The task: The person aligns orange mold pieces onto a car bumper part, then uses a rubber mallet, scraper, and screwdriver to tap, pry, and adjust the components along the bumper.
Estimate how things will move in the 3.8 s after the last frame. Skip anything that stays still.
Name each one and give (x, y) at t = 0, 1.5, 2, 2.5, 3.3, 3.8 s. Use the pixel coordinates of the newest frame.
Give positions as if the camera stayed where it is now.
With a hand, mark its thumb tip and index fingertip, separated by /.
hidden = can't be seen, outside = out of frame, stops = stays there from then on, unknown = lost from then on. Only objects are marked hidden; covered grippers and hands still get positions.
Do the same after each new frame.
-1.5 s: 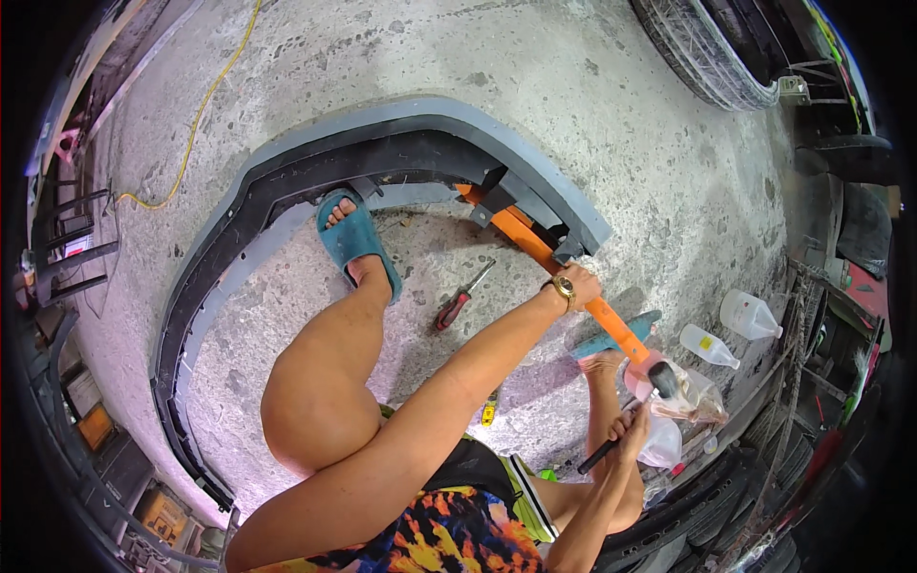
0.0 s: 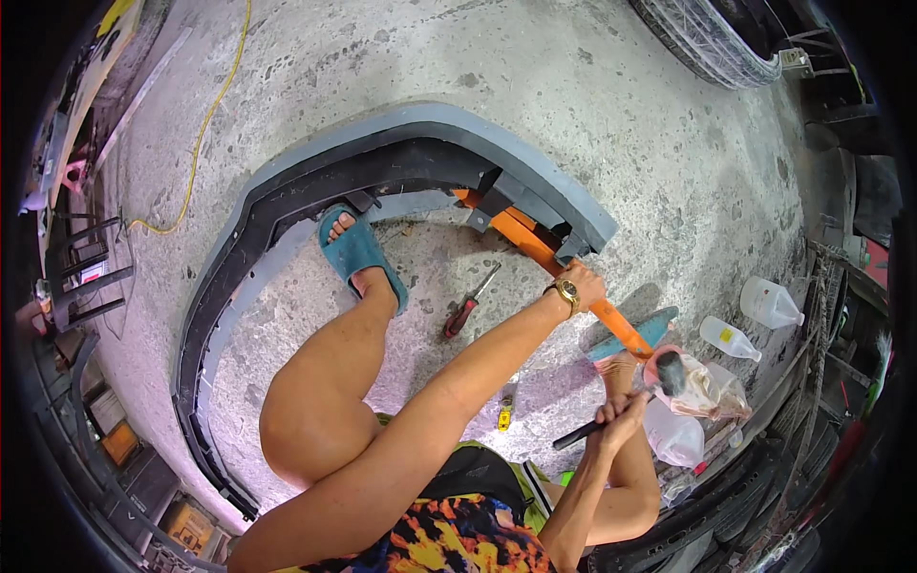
black rubber mallet: (638, 400) (524, 351) (515, 343) stops
long orange mold piece: (567, 278) (564, 278) (557, 280) (557, 276) (558, 260) (559, 254)
left hand: (583, 300)/(584, 293) (575, 303)/(585, 291) (568, 318)/(579, 301) (554, 316)/(569, 296) (497, 269)/(493, 268) (466, 251)/(460, 255)
right hand: (644, 393)/(629, 397) (515, 366)/(527, 358) (539, 422)/(533, 418) (592, 356)/(592, 348) (617, 313)/(631, 309) (620, 324)/(635, 311)

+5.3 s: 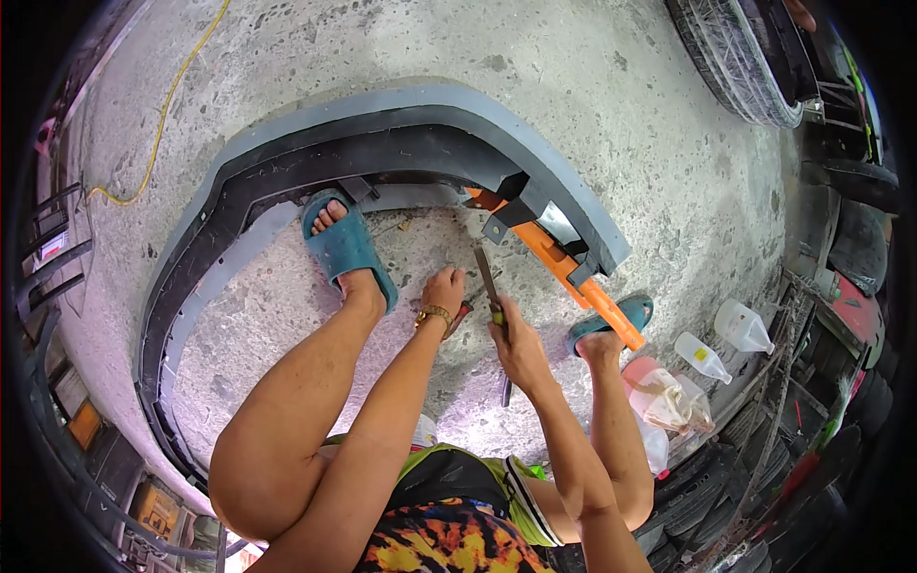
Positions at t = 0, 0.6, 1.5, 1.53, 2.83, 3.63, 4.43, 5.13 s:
yellow-handled scraper: (493, 301) (509, 237) (500, 231) (500, 231) (503, 233) hidden (494, 243) (494, 242)
left hand: (463, 268)/(458, 277) (441, 269)/(433, 246) (437, 278)/(428, 239) (437, 278)/(428, 239) (437, 281)/(429, 241) (433, 248)/(427, 237) (477, 214)/(480, 223) (474, 213)/(473, 223)
right hand: (493, 325)/(501, 295) (506, 243)/(514, 236) (503, 239)/(513, 234) (501, 240)/(511, 234) (503, 238)/(513, 233) (506, 238)/(508, 256) (486, 246)/(498, 246) (485, 245)/(495, 250)

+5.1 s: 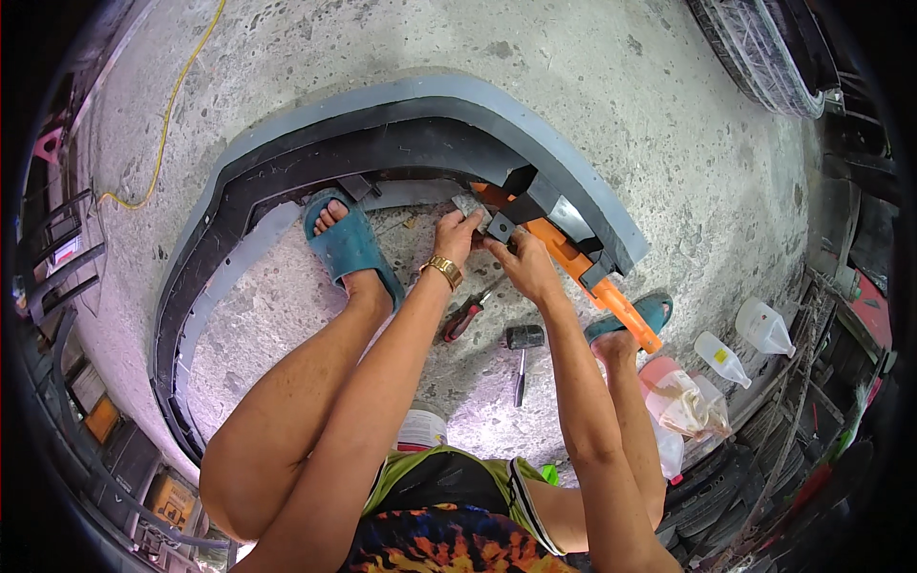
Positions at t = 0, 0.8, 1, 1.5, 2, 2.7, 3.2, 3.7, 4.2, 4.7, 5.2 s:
black rubber mallet: (521, 361) (521, 361) (521, 361) (521, 361) (521, 361) (521, 361) (521, 361) (521, 361) (521, 361) (512, 379) hidden
yellow-handled scraper: (499, 241) (492, 240) (491, 241) (491, 242) (492, 244) (489, 246) (487, 251) (506, 295) stops
left hand: (480, 209)/(479, 220) (476, 211)/(473, 223) (475, 206)/(469, 221) (476, 209)/(469, 226) (477, 210)/(468, 226) (432, 194)/(435, 177) (426, 199)/(436, 180) (428, 208)/(433, 198) (428, 259)/(431, 276) (519, 248)/(487, 238) unknown
right hand: (489, 244)/(502, 247) (486, 248)/(493, 243) (484, 252)/(486, 254) (484, 246)/(491, 241) (484, 252)/(482, 253) (483, 253)/(491, 248) (507, 274)/(510, 274) (538, 308)/(538, 309) (539, 366)/(547, 366) (499, 376)/(500, 378) (467, 168)/(499, 213)

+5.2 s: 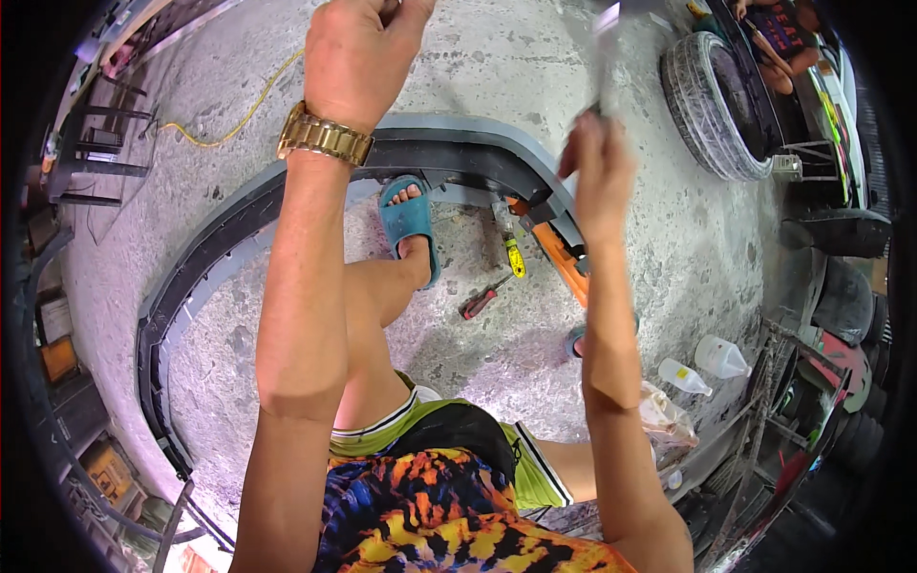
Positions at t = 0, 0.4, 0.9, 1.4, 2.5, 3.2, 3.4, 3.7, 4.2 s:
black rubber mallet: (605, 57) (487, 251) (478, 326) (518, 317) (518, 317) (528, 357) (615, 370) (672, 361) (642, 340)
left hand: outside/(415, 12) outside (506, 30)/(482, 41) (533, 183)/(501, 176) (561, 307)/(556, 306) (562, 278)/(561, 279) (584, 285)/(580, 290) (582, 284)/(579, 285) (578, 286)/(574, 285)
right hand: (580, 121)/(580, 142) (478, 275)/(480, 290) (477, 353)/(489, 358) (594, 325)/(607, 319) (592, 319)/(598, 314) (505, 392)/(512, 391) (568, 406)/(567, 410) (632, 389)/(626, 392) (615, 378)/(608, 377)

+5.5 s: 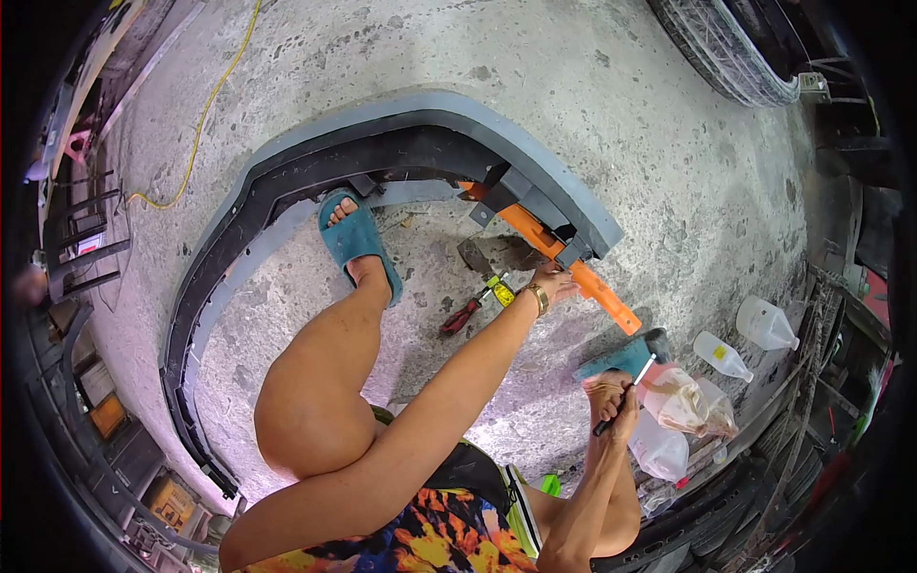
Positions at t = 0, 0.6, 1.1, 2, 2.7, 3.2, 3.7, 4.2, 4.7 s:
black rubber mallet: (638, 378) (646, 380) (646, 376) (638, 363) (526, 360) (505, 360) stops
left hand: (572, 272)/(571, 264) (573, 269)/(573, 264) (571, 269)/(571, 263) (566, 268)/(565, 263) (488, 278)/(483, 284) (286, 129)/(270, 138) (275, 290)/(279, 280) (434, 344)/(422, 317) (463, 412)/(465, 373)
right hand: (636, 387)/(625, 386) (641, 384)/(630, 383) (644, 382)/(633, 380) (634, 375)/(623, 377) (521, 370)/(514, 378) (499, 380)/(502, 375) (413, 337)/(411, 328) (456, 346)/(456, 344) (466, 311)/(443, 313)

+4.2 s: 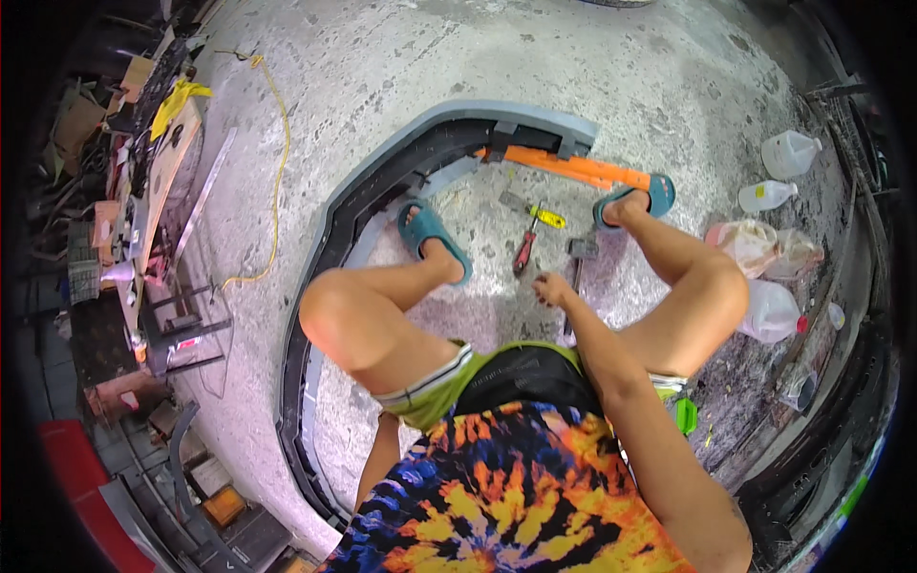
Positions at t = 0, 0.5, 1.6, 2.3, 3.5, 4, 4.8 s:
red-handled screwdriver: (529, 238) (529, 238) (529, 238) (529, 238) (569, 165) (575, 176) (482, 197)
gray and black car bumper: (387, 168) (387, 168) (387, 168) (387, 168) (405, 170) (400, 166) (412, 176)
left hand: (507, 277)/(489, 260) (516, 246)/(523, 252) (530, 248)/(540, 290) (361, 252)/(353, 252) (354, 198)/(332, 192) (366, 195)/(342, 189) (490, 230)/(504, 218)
right hand: (531, 285)/(532, 287) (516, 234)/(503, 248) (525, 240)/(519, 254) (554, 258)/(558, 261) (566, 195)/(572, 201) (587, 179)/(589, 178) (524, 234)/(516, 230)

